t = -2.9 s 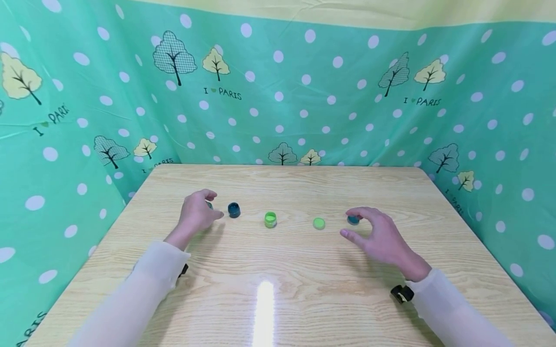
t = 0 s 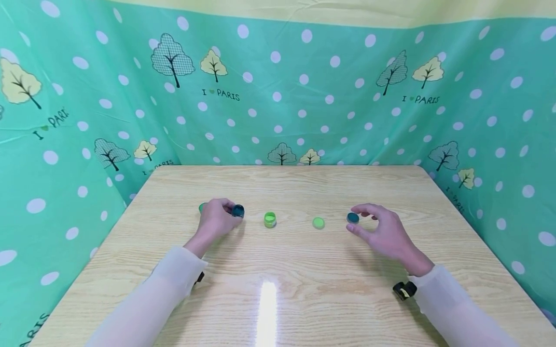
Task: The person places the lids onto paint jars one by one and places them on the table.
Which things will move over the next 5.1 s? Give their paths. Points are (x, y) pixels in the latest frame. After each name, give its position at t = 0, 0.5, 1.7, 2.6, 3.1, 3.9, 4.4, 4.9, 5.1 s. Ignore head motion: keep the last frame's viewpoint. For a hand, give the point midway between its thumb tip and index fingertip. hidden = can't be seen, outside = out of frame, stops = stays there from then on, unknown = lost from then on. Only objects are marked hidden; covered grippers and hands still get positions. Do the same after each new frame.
dark teal paint jar: (238, 212) (245, 217) (267, 225) (272, 228) (273, 228) (275, 231) stops
left hand: (235, 216) (243, 221) (264, 231) (271, 233) (271, 234) (273, 237) stops

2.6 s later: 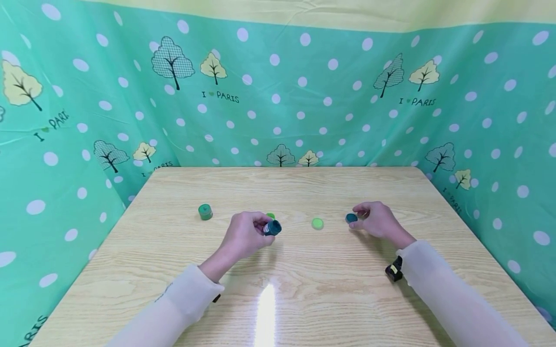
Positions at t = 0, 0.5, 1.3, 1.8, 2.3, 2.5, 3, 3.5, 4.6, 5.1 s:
dark teal paint jar: (272, 228) (273, 229) (274, 231) (275, 233) (276, 235) (277, 235) (278, 234) (280, 236) (284, 238) (285, 237)
dark teal jar lid: (352, 219) (352, 219) (352, 218) (350, 216) (346, 217) (342, 218) (334, 219) (327, 222) (315, 229) (309, 229)
left hand: (271, 234) (271, 234) (273, 237) (273, 239) (275, 239) (276, 240) (276, 240) (278, 241) (284, 244) (284, 243)
right hand: (349, 219) (349, 220) (349, 219) (347, 218) (342, 219) (340, 219) (331, 222) (324, 225) (310, 232) (304, 234)

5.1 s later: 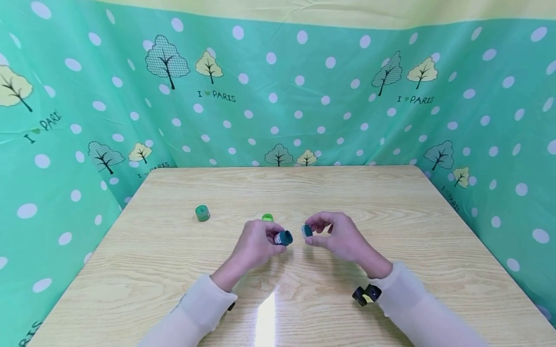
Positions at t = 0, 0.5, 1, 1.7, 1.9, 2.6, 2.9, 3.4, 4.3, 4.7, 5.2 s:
dark teal jar lid: (308, 230) (303, 232) (297, 234) (293, 237) (292, 237) (293, 239) stops
right hand: (302, 234) (298, 235) (293, 237) (289, 241) (289, 241) (289, 243) stops

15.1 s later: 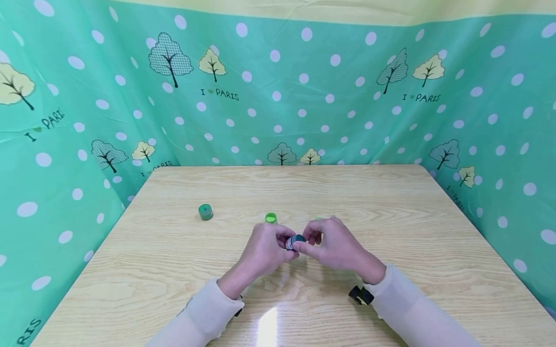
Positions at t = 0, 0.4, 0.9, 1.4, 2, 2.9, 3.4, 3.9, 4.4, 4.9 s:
dark teal paint jar: (292, 243) (292, 242) (293, 243) (293, 243) (292, 243) (289, 238) (279, 233) (262, 226) (247, 220) (233, 219)
dark teal jar lid: (299, 241) (299, 239) (299, 241) (299, 241) (299, 241) (294, 235) (282, 230) (264, 223) (248, 218) (233, 216)
left hand: (295, 251) (295, 250) (296, 250) (297, 250) (296, 249) (291, 244) (278, 239) (262, 230) (246, 223) (230, 222)
right hand: (296, 249) (297, 248) (296, 245) (296, 248) (294, 249) (295, 238) (300, 238) (306, 237) (311, 238) (313, 239)

